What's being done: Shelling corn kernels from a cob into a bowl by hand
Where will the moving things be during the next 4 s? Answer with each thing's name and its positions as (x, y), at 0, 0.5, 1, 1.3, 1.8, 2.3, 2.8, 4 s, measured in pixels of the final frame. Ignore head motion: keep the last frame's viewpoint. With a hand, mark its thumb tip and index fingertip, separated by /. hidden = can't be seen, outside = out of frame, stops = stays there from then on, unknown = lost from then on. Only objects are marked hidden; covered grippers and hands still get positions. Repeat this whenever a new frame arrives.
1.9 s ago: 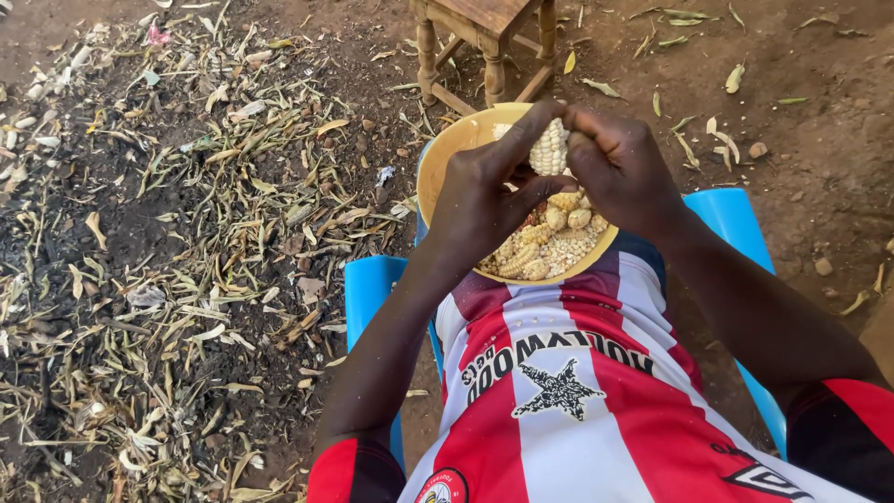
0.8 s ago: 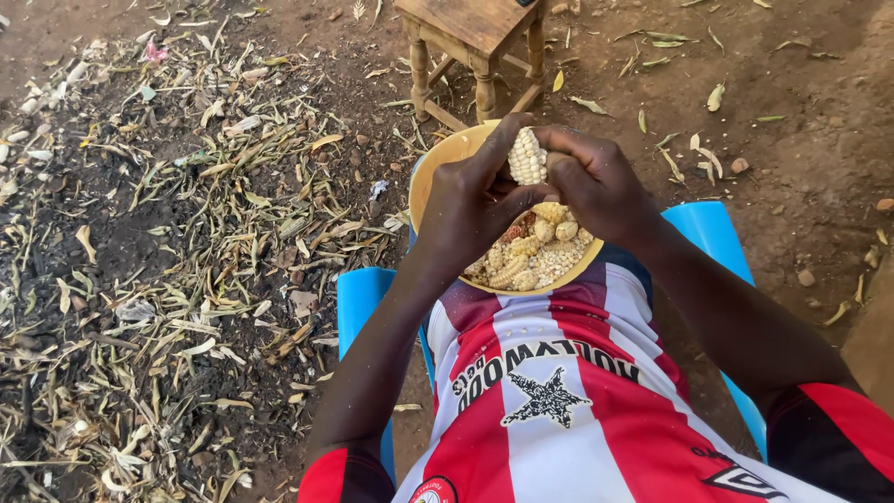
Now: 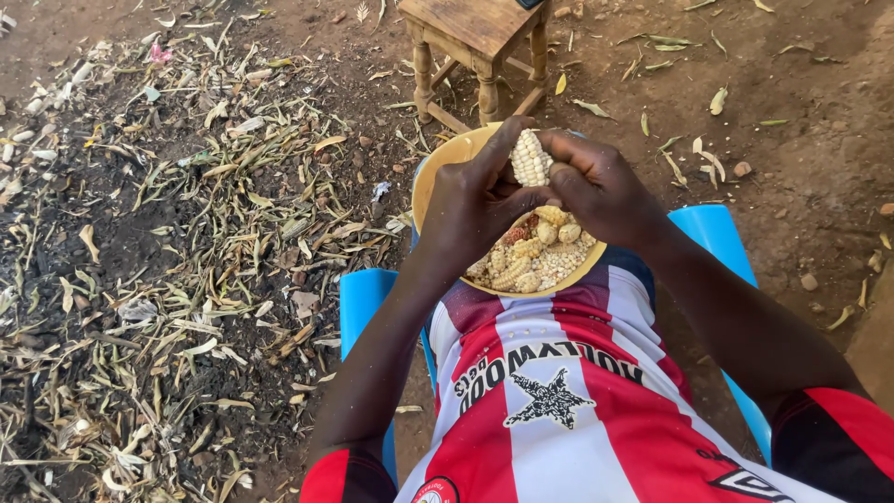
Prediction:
short white corn cob: (529, 159) (512, 147) (532, 168) (531, 169) (530, 166) (529, 163) stops
left hand: (547, 200)/(523, 124) (543, 182)/(512, 105) (553, 198)/(543, 129) (545, 195)/(543, 125) (546, 195)/(540, 125) (545, 193)/(532, 121) (553, 194)/(528, 117) (545, 198)/(519, 125)
right hand: (552, 170)/(510, 147) (550, 144)/(523, 126) (550, 156)/(563, 176) (551, 153)/(548, 172) (549, 152)/(546, 170) (542, 165)/(534, 167) (554, 161)/(520, 156) (535, 175)/(506, 143)

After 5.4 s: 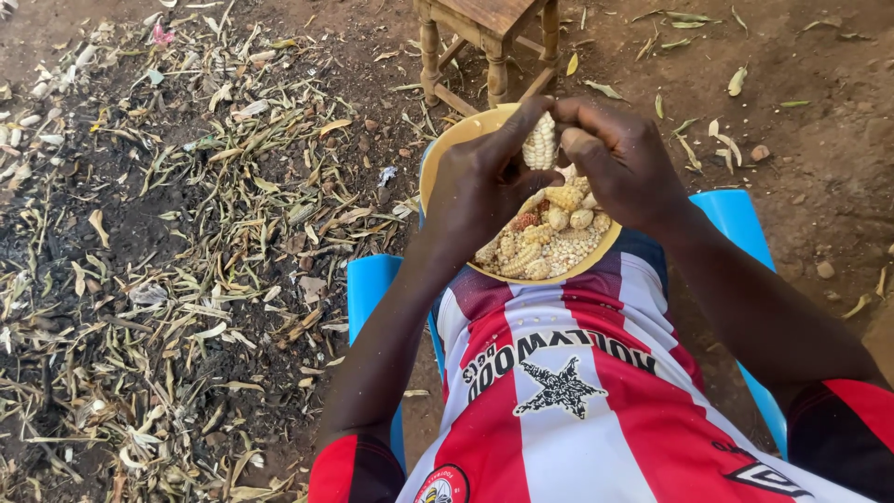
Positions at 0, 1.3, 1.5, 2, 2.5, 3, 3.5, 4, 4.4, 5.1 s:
left hand: (559, 182)/(543, 99) (567, 174)/(542, 100) (562, 177)/(541, 107) (560, 174)/(538, 98) (565, 174)/(546, 99) (546, 164)/(525, 91) (549, 169)/(535, 90) (551, 166)/(529, 91) (540, 167)/(530, 99) (549, 171)/(537, 105)
right hand: (572, 134)/(538, 125) (573, 142)/(557, 160) (568, 138)/(552, 147) (555, 154)/(524, 129) (574, 138)/(543, 145) (566, 140)/(542, 125) (566, 131)/(545, 141) (569, 145)/(538, 136) (562, 144)/(559, 162) (575, 139)/(552, 131)

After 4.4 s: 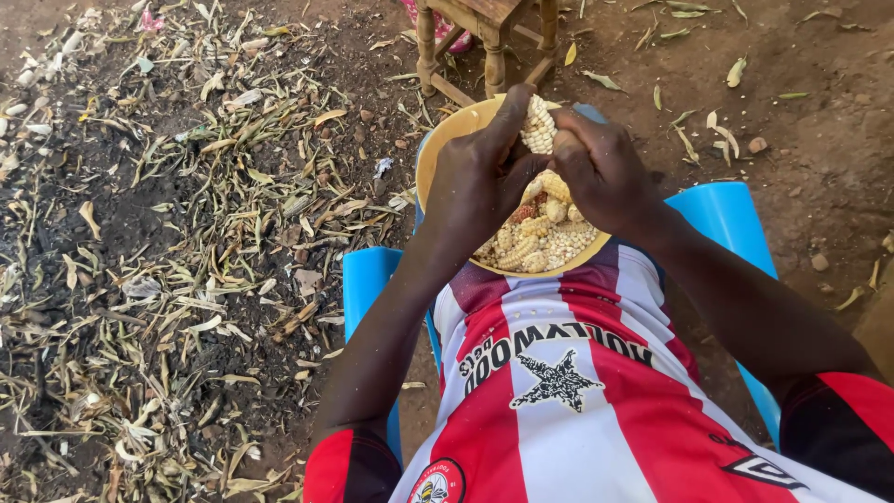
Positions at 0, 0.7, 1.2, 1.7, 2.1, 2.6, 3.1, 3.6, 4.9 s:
short white corn cob: (538, 126) (548, 131) (553, 135) (555, 136) (547, 137) (533, 129) (533, 133) (525, 125) (538, 135)
left hand: (541, 158)/(531, 88) (550, 163)/(539, 94) (555, 166)/(544, 97) (552, 165)/(543, 98) (549, 164)/(544, 99) (553, 160)/(529, 93) (547, 162)/(520, 104) (550, 149)/(513, 85) (555, 153)/(533, 110)
right hand: (564, 135)/(560, 153) (577, 130)/(553, 122) (572, 123)/(583, 158) (577, 115)/(585, 155) (564, 108)/(576, 149) (555, 108)/(527, 110) (553, 128)/(538, 136) (554, 127)/(528, 114) (562, 113)/(537, 111)

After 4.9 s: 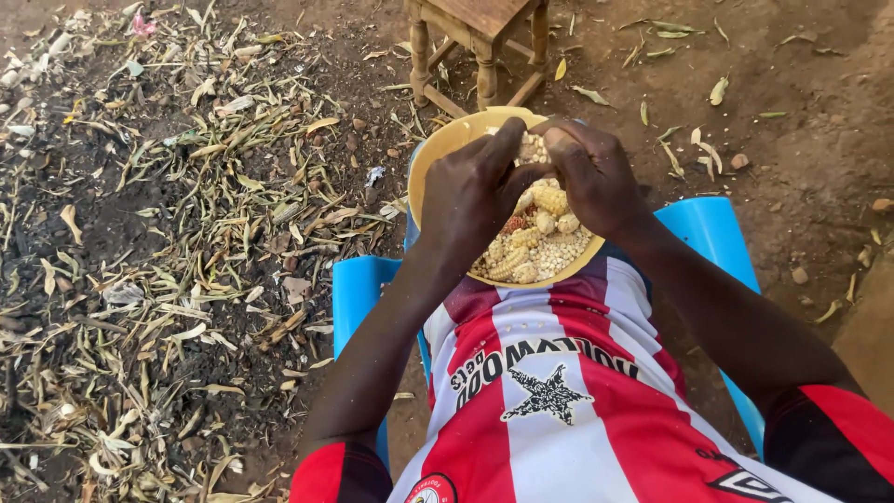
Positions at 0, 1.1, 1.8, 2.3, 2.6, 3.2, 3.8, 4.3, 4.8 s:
short white corn cob: (531, 148) (529, 143) (533, 148) (536, 136) (536, 140) (556, 151) (548, 149) (541, 143) (539, 148)
left hand: (548, 166)/(526, 124) (547, 166)/(506, 141) (534, 172)/(506, 154) (524, 155)/(512, 124) (544, 167)/(528, 118) (546, 170)/(547, 132) (535, 164)/(537, 133) (529, 160)/(527, 124) (538, 166)/(514, 152)
right hand: (554, 127)/(530, 124) (560, 118)/(524, 129) (561, 120)/(528, 131) (580, 98)/(539, 118) (565, 107)/(541, 113) (569, 103)/(547, 129) (566, 106)/(552, 140) (556, 112)/(581, 153) (550, 114)/(579, 145)

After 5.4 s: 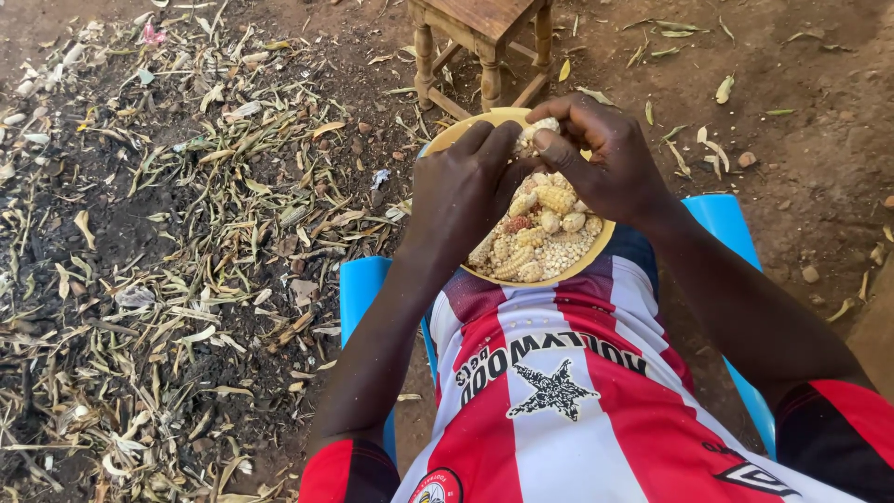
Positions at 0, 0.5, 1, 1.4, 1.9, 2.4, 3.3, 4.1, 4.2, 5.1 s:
short white corn cob: (538, 136) (537, 136) (548, 122) (517, 117) hidden hidden hidden hidden hidden hidden
tapered pale corn cob: hidden hidden hidden hidden hidden hidden (493, 176) (508, 128) (509, 126) (540, 118)
left hand: (539, 160)/(516, 140) (530, 155)/(521, 123) (527, 143)/(522, 127) (509, 131)/(499, 133) (460, 189)/(457, 183) (464, 221)/(463, 215) (479, 172)/(482, 180) (527, 143)/(521, 111) (509, 128)/(506, 103) (534, 134)/(526, 73)
right hand: (541, 136)/(532, 125) (549, 135)/(536, 120) (557, 128)/(547, 109) (550, 124)/(547, 101) (527, 157)/(524, 131) (519, 172)/(512, 145) (526, 163)/(524, 139) (529, 162)/(521, 140) (532, 153)/(527, 122) (561, 129)/(545, 111)

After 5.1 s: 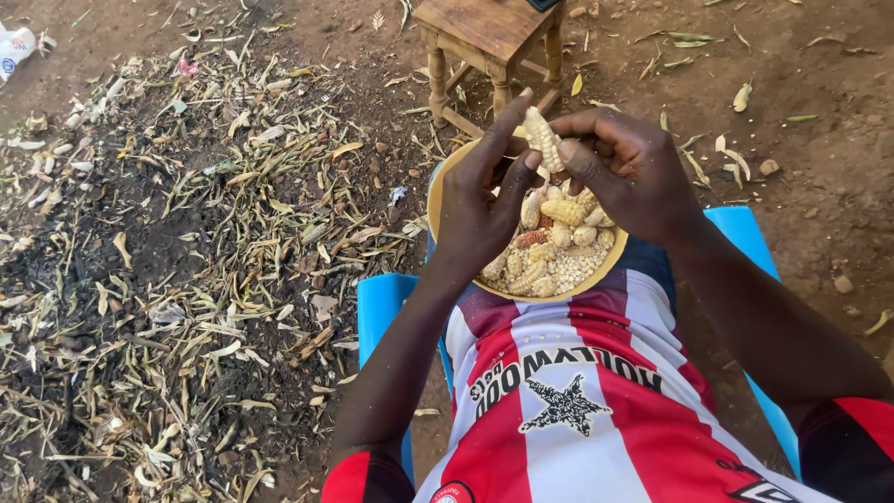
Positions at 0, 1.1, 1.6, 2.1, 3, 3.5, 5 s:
tapered pale corn cob: (542, 140) (540, 168) (540, 168) (541, 168) (532, 162) (520, 151) (537, 151)
left hand: (536, 155)/(526, 98) (560, 191)/(536, 113) (545, 195)/(539, 120) (547, 191)/(536, 118) (536, 191)/(516, 122) (545, 185)/(496, 105) (550, 182)/(519, 110)
right hand: (562, 149)/(547, 132) (561, 180)/(549, 145) (551, 180)/(542, 167) (561, 167)/(549, 160) (556, 174)/(563, 188) (553, 163)/(534, 136) (568, 167)/(536, 143)

